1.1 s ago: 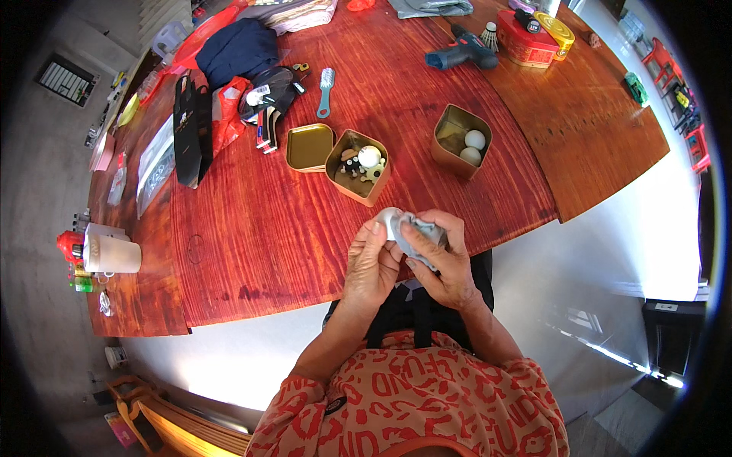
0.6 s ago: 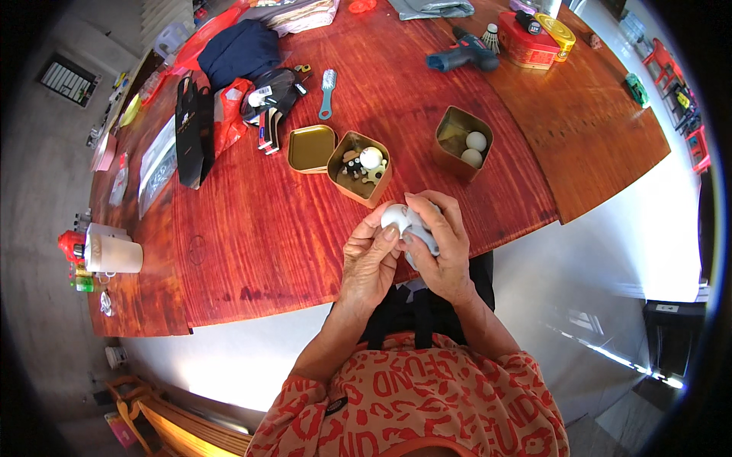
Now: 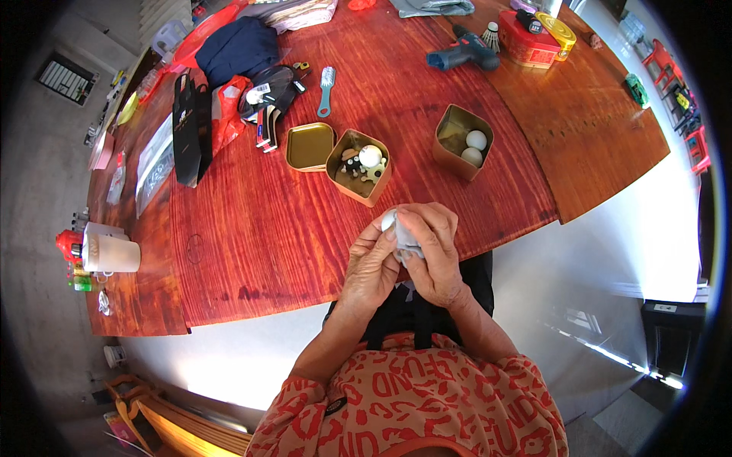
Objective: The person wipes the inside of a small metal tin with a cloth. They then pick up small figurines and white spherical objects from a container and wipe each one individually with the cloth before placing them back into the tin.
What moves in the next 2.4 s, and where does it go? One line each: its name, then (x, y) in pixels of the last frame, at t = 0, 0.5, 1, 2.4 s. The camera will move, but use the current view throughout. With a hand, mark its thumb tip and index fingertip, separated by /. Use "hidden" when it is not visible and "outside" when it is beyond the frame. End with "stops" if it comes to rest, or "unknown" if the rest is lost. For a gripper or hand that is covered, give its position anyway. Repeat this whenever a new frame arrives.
left hand: (387, 229)/(396, 211) (385, 225)/(395, 205) (399, 241)/(409, 216) (376, 223)/(389, 213)
right hand: (405, 249)/(402, 211) (404, 243)/(409, 197) (420, 239)/(401, 202) (399, 258)/(391, 248)

